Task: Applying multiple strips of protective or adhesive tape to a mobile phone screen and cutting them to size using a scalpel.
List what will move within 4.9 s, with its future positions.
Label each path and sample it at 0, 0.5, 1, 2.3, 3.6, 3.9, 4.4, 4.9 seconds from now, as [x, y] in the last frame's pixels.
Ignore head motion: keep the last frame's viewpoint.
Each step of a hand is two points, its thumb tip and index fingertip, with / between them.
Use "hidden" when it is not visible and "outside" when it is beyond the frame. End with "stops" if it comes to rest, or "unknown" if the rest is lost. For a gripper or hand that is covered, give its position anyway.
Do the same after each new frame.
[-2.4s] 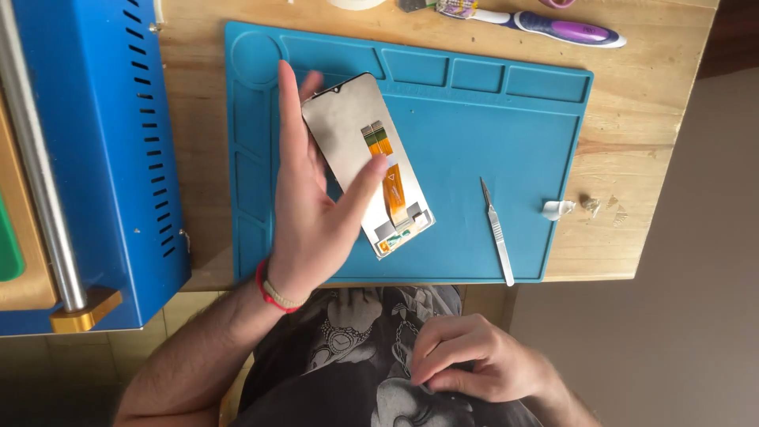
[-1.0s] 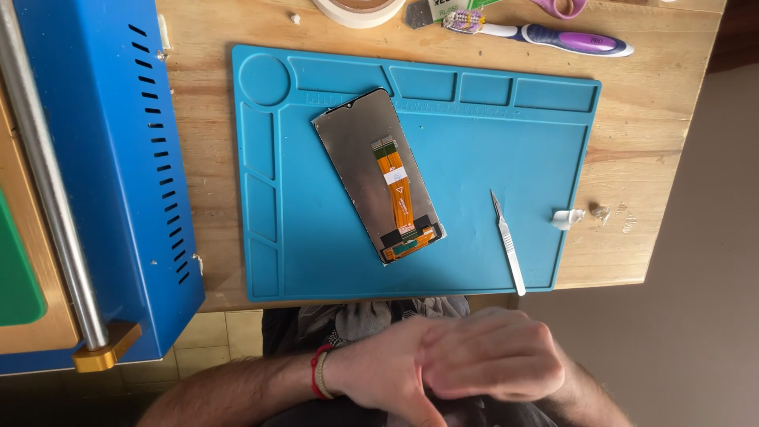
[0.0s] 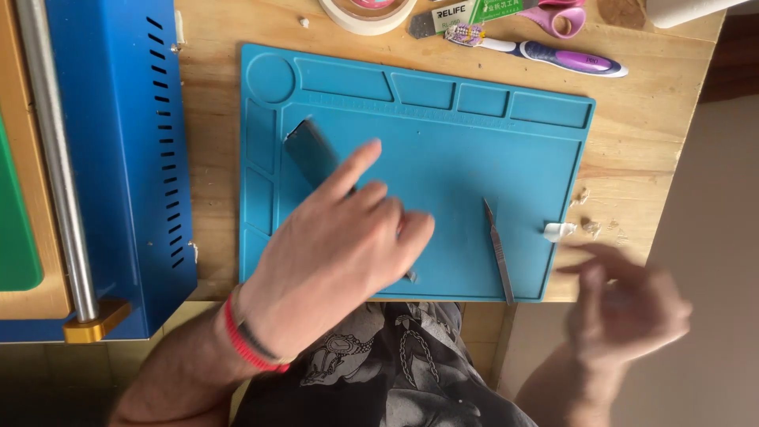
phone screen with masking tape: [332, 178] [407, 226] [406, 227] [403, 230] [413, 225] stops
left hand: [384, 212]/[389, 238] [363, 221]/[377, 215] [371, 238]/[371, 178] [361, 232]/[368, 179] [381, 222]/[372, 178] stops
right hand: [589, 262]/[583, 254] [447, 280]/[439, 278] [440, 328]/[438, 262] [407, 347]/[400, 257] [439, 365]/[458, 302] [430, 376]/[448, 301] [399, 360]/[410, 268] [465, 404]/[474, 323]

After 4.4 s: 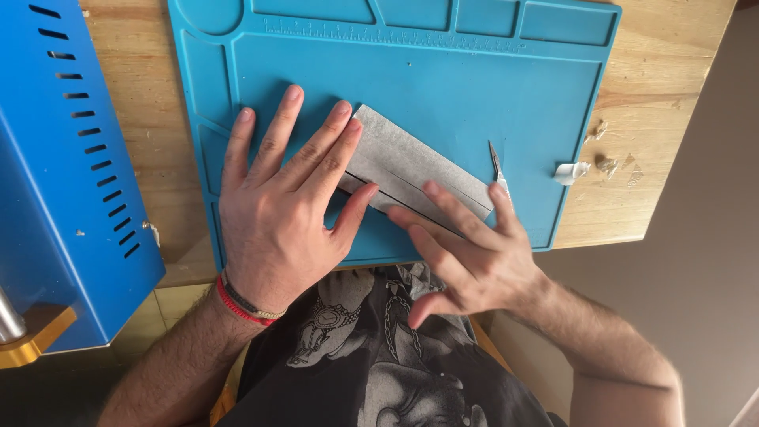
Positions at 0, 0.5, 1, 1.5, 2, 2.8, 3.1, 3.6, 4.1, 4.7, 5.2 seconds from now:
phone screen with masking tape: [413, 178] [416, 177] [412, 178] [410, 179] [410, 185] [414, 184] [413, 176] [420, 193] [439, 174] [409, 229] [416, 267]
left hand: [376, 176]/[362, 118] [377, 175]/[359, 119] [371, 175]/[359, 122] [380, 186]/[358, 122] [386, 191]/[354, 123] [389, 192]/[357, 121] [375, 188]/[356, 124] [340, 181]/[309, 143] [385, 375]/[371, 195] [380, 251]/[383, 193] [387, 288]/[398, 251]
right hand: [409, 326]/[414, 226] [483, 364]/[488, 279] [397, 327]/[401, 217] [453, 326]/[461, 228] [440, 297]/[447, 188] [471, 347]/[486, 250] [366, 300]/[370, 175] [408, 253]/[448, 146] [449, 213]/[465, 202] [459, 209]/[469, 164] [438, 214]/[449, 217]

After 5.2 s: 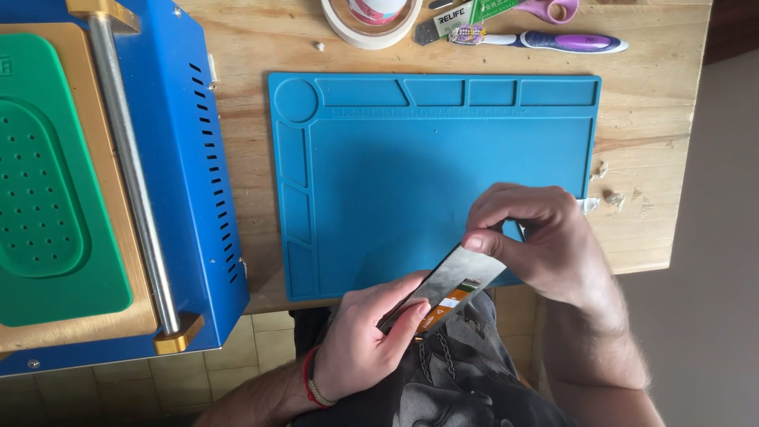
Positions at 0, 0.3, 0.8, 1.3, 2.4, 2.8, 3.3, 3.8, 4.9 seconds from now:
phone screen with masking tape: [448, 288] [448, 295] [474, 312] [458, 300] [377, 214] [377, 214] [377, 214] [381, 206] [386, 219]
metal scalpel: [521, 228] [521, 228] [521, 228] [521, 228] [524, 241] [537, 303] [522, 314] [490, 256] [521, 261]
left hand: [425, 308]/[433, 276] [418, 311]/[432, 280] [436, 322]/[460, 294] [432, 308]/[446, 297] [474, 245]/[483, 235] [484, 273]/[464, 285] [466, 280]/[452, 230] [442, 211]/[435, 166] [425, 248]/[455, 209]
right hand: [463, 243]/[473, 245] [483, 223]/[466, 250] [489, 245]/[508, 283] [515, 295]/[500, 282] [524, 236]/[527, 233] [507, 307]/[511, 306] [499, 292]/[478, 281] [485, 250]/[484, 242] [521, 270]/[512, 259]

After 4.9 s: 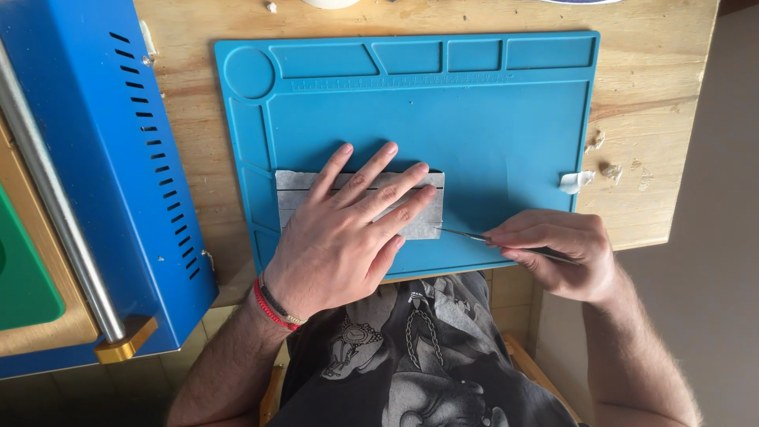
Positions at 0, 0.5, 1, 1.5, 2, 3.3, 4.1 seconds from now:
phone screen with masking tape: [359, 205] [359, 205] [360, 215] [358, 215] [356, 215] [356, 216] [377, 182]
metal scalpel: [508, 244] [517, 241] [505, 172] stops
small tape scrap: hidden hidden [440, 233] [439, 232] [436, 234] [591, 220] [599, 217]
left hand: [403, 234]/[434, 191] [402, 235]/[434, 191] [415, 237]/[434, 181] [421, 234]/[424, 198] [417, 235]/[420, 199] [407, 227]/[416, 163] [440, 246]/[440, 202]
right hand: [507, 254]/[499, 242] [521, 247]/[512, 240] [539, 179]/[509, 178] [451, 224]/[445, 229] [444, 227]/[444, 234] [605, 215]/[621, 241] [451, 255]/[458, 223]

